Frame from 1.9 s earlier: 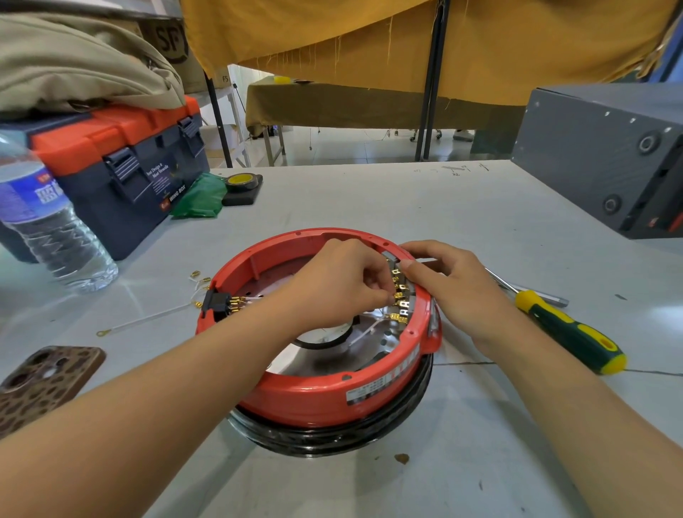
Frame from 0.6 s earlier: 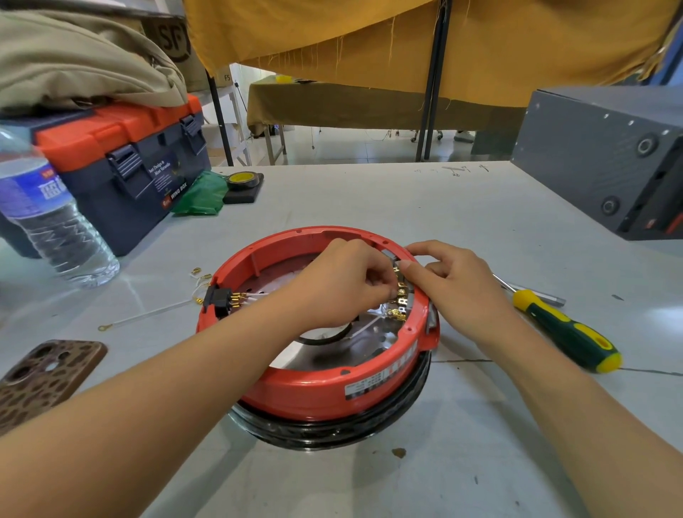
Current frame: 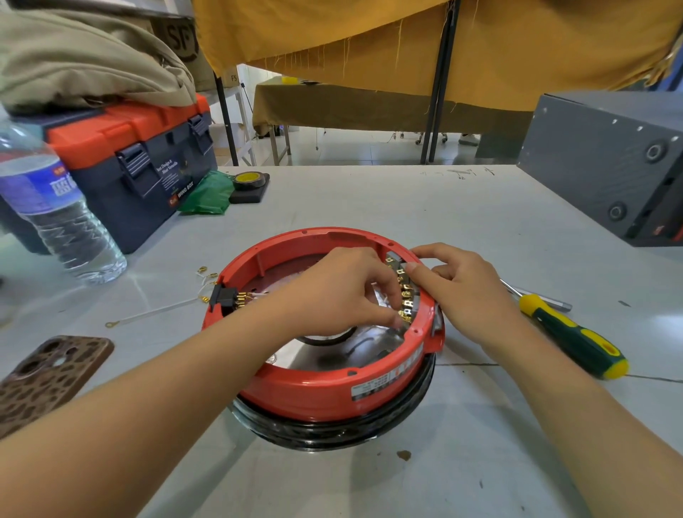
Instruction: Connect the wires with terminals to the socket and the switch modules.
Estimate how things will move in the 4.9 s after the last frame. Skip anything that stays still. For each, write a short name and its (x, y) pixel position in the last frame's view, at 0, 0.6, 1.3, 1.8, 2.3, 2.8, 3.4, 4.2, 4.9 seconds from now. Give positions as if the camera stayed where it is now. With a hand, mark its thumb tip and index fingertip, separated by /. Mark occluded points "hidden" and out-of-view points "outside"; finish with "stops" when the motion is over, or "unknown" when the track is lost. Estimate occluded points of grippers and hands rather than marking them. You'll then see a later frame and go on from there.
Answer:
round red and black cooker base: (326, 334) (326, 334) (325, 334) (325, 333) (325, 334) (326, 333) (331, 334) (343, 337) (348, 340)
white wire with brass terminals: (390, 324) (389, 320) (389, 324) (384, 325) (381, 325) (380, 326) (374, 318) stops
left hand: (406, 320)/(400, 308) (396, 311)/(397, 307) (398, 308)/(393, 308) (402, 312)/(398, 312) (395, 308)/(398, 314) (399, 309)/(401, 317) (350, 269)/(355, 268) (215, 291)/(224, 277) (214, 282)/(208, 264)

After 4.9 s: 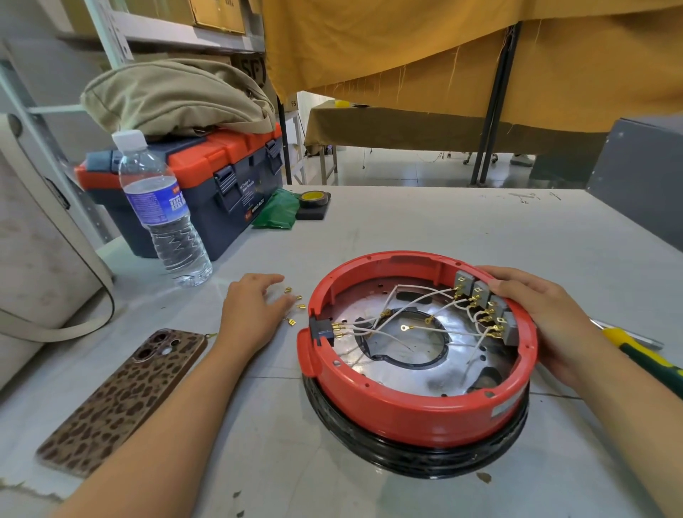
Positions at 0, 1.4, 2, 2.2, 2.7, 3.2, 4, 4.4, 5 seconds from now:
round red and black cooker base: (416, 357) (405, 353) (395, 353) stops
white wire with brass terminals: (272, 312) (361, 285) (436, 303) (435, 304) (433, 304) (428, 308) (431, 311) stops
left hand: (291, 291)/(284, 275) (369, 245)/(371, 234) (446, 286)/(450, 285) (443, 294)/(447, 285) (446, 294)/(451, 295) (444, 293)/(447, 295) (444, 293)/(449, 295) (446, 292)/(452, 295) (447, 291)/(455, 294)
right hand: (486, 287)/(468, 273) (486, 287)/(470, 273) (479, 286)/(463, 269) (474, 279)/(465, 260) (474, 287)/(455, 264) stops

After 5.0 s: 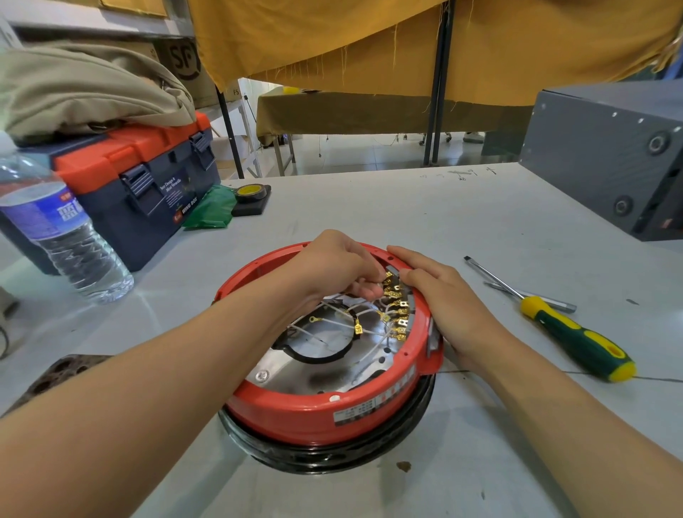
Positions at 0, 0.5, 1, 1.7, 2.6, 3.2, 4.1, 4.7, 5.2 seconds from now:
white wire with brass terminals: (338, 307) (342, 306) (353, 315) (368, 305) (370, 306) (371, 308) (373, 310) stops
left hand: (373, 279)/(379, 281) (380, 274)/(380, 275) (393, 294)/(394, 295) (389, 287)/(387, 294) (390, 284)/(383, 293) (394, 286)/(387, 294) (388, 284)/(392, 295) (392, 285)/(394, 288) (401, 300)/(398, 303)
right hand: (401, 269)/(381, 245) (399, 269)/(381, 244) (401, 271)/(380, 245) (400, 272)/(381, 247) (400, 271)/(381, 245) (400, 269)/(382, 243) (402, 262)/(403, 273) (395, 266)/(399, 266) (397, 267)/(395, 268)

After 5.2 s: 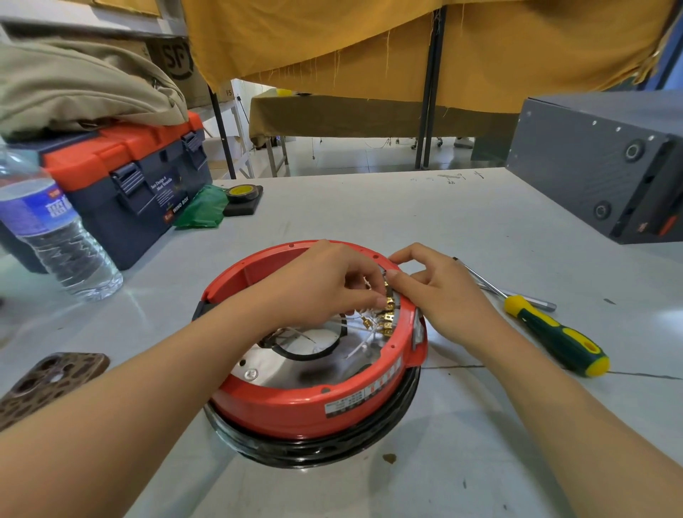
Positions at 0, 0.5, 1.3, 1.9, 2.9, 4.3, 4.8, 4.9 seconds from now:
white wire with brass terminals: (364, 311) (366, 309) (367, 309) (368, 309) (372, 311) (372, 331) (375, 326) (375, 326)
left hand: (388, 297)/(386, 301) (383, 291)/(377, 299) (381, 290)/(379, 299) (382, 291)/(378, 302) (379, 291)/(375, 304) (384, 316)/(385, 313) (386, 308)/(384, 311) (388, 307)/(384, 312)

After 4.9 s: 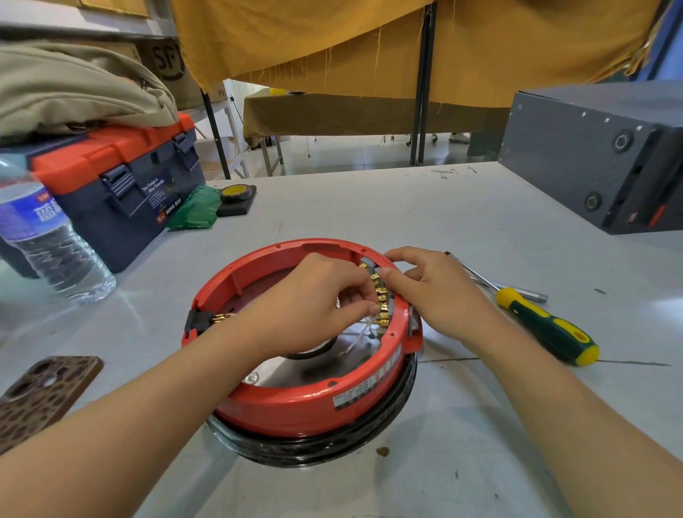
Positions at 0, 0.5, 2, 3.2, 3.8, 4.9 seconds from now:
white wire with brass terminals: (367, 321) (368, 321) (371, 325) (367, 328) (364, 330) (337, 337)

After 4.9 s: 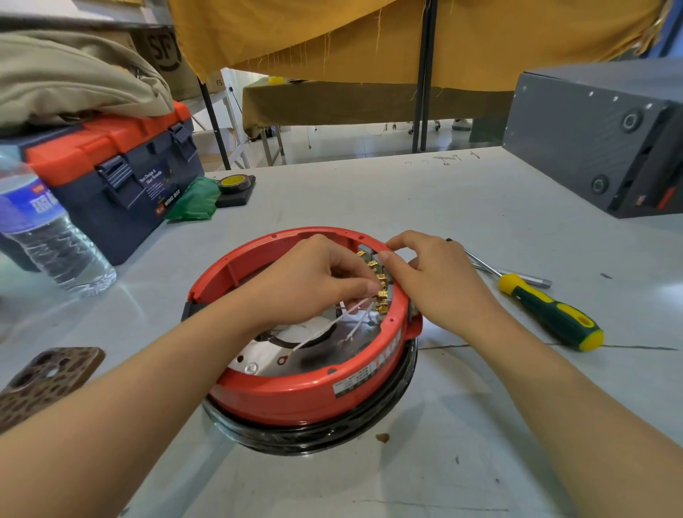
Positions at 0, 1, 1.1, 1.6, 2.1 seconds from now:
round red and black cooker base: (302, 335) (302, 314) (304, 300) (323, 167) (329, 243)
white wire with brass terminals: (333, 323) (330, 302) (330, 302) hidden hidden
left hand: (377, 281)/(381, 290) (331, 233)/(331, 215) (325, 202)/(323, 186) (240, 113)/(283, 171) (246, 196)/(290, 267)
right hand: (377, 244)/(377, 246) (370, 224)/(373, 226) (369, 196)/(378, 187) (325, 185)/(318, 28) (351, 275)/(273, 212)

